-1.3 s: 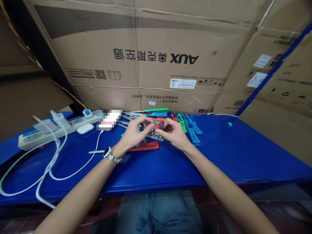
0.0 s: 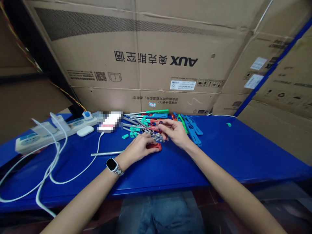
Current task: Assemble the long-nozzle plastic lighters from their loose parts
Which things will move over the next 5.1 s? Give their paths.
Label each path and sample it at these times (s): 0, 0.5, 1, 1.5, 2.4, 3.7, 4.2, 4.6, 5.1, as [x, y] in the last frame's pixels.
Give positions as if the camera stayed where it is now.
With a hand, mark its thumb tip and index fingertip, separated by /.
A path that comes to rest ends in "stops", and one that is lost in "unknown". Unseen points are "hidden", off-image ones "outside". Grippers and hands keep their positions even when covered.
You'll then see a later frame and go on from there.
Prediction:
red long-nozzle lighter: [151, 147] [151, 148] [147, 148] [159, 135] [154, 113] stops
small screwdriver with clear red handle: [160, 129] [159, 129] [171, 148] [174, 152] stops
orange lighter shell half: [174, 117] [174, 117] [174, 117] [174, 117] [174, 117] [184, 116] [164, 126] [144, 146] [144, 152]
left hand: [161, 149]/[158, 147] [160, 149]/[157, 146] [150, 152]/[149, 146] [158, 139]/[161, 134] [148, 114]/[150, 114] [174, 120]/[171, 126] [156, 126]/[153, 125] [141, 146]/[137, 129] [137, 134]/[138, 135]
right hand: [158, 126]/[159, 127] [156, 133]/[157, 132] [168, 142]/[171, 144] [160, 142]/[156, 131] [162, 113]/[161, 109] [177, 124]/[178, 126] [163, 142]/[163, 131] [155, 151]/[154, 143] [153, 140]/[154, 139]

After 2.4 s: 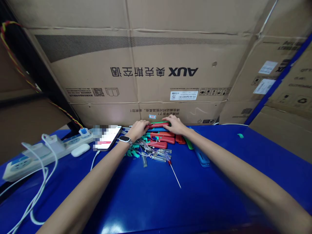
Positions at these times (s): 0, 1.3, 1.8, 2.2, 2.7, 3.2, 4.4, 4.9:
orange lighter shell half: [179, 138] [181, 134] [157, 155] [138, 180] [137, 190] stops
clear lighter fuel tank with wired metal nozzle: hidden hidden hidden hidden hidden [147, 146] [142, 147] [144, 158]
left hand: [148, 127]/[151, 126] [177, 134]/[174, 140] [155, 146]/[153, 143] [139, 170]/[135, 148] [135, 153]/[137, 153] [144, 142]/[144, 143] [136, 141]/[137, 140] [133, 162]/[133, 163]
right hand: [164, 125]/[162, 120] [180, 138]/[181, 140] [164, 164]/[164, 149] [155, 175]/[154, 163] [153, 160]/[154, 158] [151, 144]/[152, 144] [142, 154]/[142, 153] [149, 167]/[155, 164]

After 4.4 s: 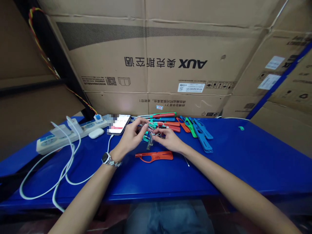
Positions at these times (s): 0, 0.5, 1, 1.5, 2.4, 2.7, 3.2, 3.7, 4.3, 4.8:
clear lighter fuel tank with wired metal nozzle: [153, 131] [154, 140] [158, 147] [156, 149] [155, 151] [155, 151] [158, 149] [157, 153] stops
left hand: [149, 125]/[149, 124] [145, 143]/[145, 144] [151, 153]/[155, 150] [153, 158]/[154, 158] [151, 157]/[154, 160] [151, 160]/[153, 164] [154, 161]/[153, 164] [154, 160]/[157, 155] [150, 152]/[153, 147] [151, 152]/[151, 154]
right hand: [152, 137]/[152, 137] [159, 147]/[164, 146] [157, 153]/[161, 153] [158, 149]/[156, 148] [159, 152]/[156, 151] [159, 151]/[156, 151] [160, 152]/[161, 150] [163, 154]/[158, 152] [166, 153]/[161, 151] [166, 153]/[161, 151]

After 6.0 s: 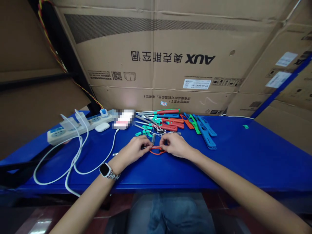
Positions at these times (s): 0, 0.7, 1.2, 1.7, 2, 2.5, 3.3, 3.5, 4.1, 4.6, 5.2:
orange lighter shell half: [157, 150] [157, 149] [157, 149] [158, 149] [158, 148] [166, 148] stops
orange lighter shell half: [188, 123] [188, 123] [188, 123] [188, 123] [188, 123] [188, 123] [190, 122] [190, 121] [178, 132] [167, 133] [170, 132]
clear lighter fuel tank with wired metal nozzle: [153, 147] [150, 147] [150, 147] [151, 147] [151, 147] [162, 147] stops
left hand: [152, 147]/[153, 148] [148, 148]/[149, 150] [147, 148]/[148, 151] [147, 150]/[148, 150] [150, 148]/[150, 149] [154, 137]/[153, 139] [183, 122]/[184, 123] [183, 121]/[185, 120] [162, 127]/[163, 128] [156, 135]/[158, 132] [160, 132]/[162, 133]
right hand: [162, 146]/[161, 147] [164, 145]/[162, 147] [165, 146]/[162, 147] [164, 146]/[162, 147] [165, 146]/[163, 147] [174, 135]/[173, 136] [189, 127]/[190, 126] [190, 125]/[189, 127] [187, 130]/[188, 133] [179, 130]/[181, 132] [178, 136]/[178, 137]

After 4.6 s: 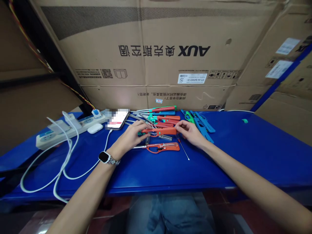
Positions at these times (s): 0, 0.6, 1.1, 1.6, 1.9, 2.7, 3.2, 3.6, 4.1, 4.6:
orange lighter shell half: [161, 131] [165, 130] [165, 125] stops
small green lighter trigger: hidden hidden hidden [150, 132] [156, 135] [159, 141] [155, 146] [154, 148] stops
left hand: [151, 134]/[153, 131] [154, 131]/[157, 132] [145, 122]/[146, 123] [147, 131]/[146, 130] [155, 135]/[154, 135] [156, 139]/[157, 139] [152, 144]/[153, 145] [152, 147]/[153, 148] stops
right hand: [174, 128]/[177, 130] [174, 134]/[174, 135] [171, 122]/[172, 124] [151, 134]/[151, 131] [155, 136]/[155, 135] [155, 138]/[161, 133] [169, 148]/[165, 147] [168, 152]/[163, 151] [168, 156]/[163, 152] [168, 155]/[163, 152]

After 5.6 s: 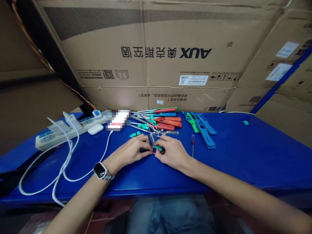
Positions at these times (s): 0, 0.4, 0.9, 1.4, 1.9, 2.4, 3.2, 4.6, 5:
orange lighter shell half: [154, 152] [155, 152] [156, 152] [157, 152] [165, 148] stops
orange lighter shell half: [165, 127] [165, 127] [165, 127] [165, 127] [165, 127] [165, 126] [164, 136] [165, 145] [166, 146]
left hand: [152, 153]/[152, 154] [152, 154]/[153, 155] [152, 153]/[154, 154] [152, 153]/[154, 154] [154, 150]/[155, 145] [159, 127]/[159, 130] [152, 142]/[153, 134] [151, 149]/[153, 149] [151, 149]/[152, 149]
right hand: [158, 150]/[155, 147] [159, 150]/[159, 149] [160, 148]/[160, 147] [160, 148]/[161, 149] [173, 137]/[168, 135] [170, 124]/[169, 123] [170, 138]/[168, 131] [170, 148]/[167, 143] [170, 151]/[168, 145]

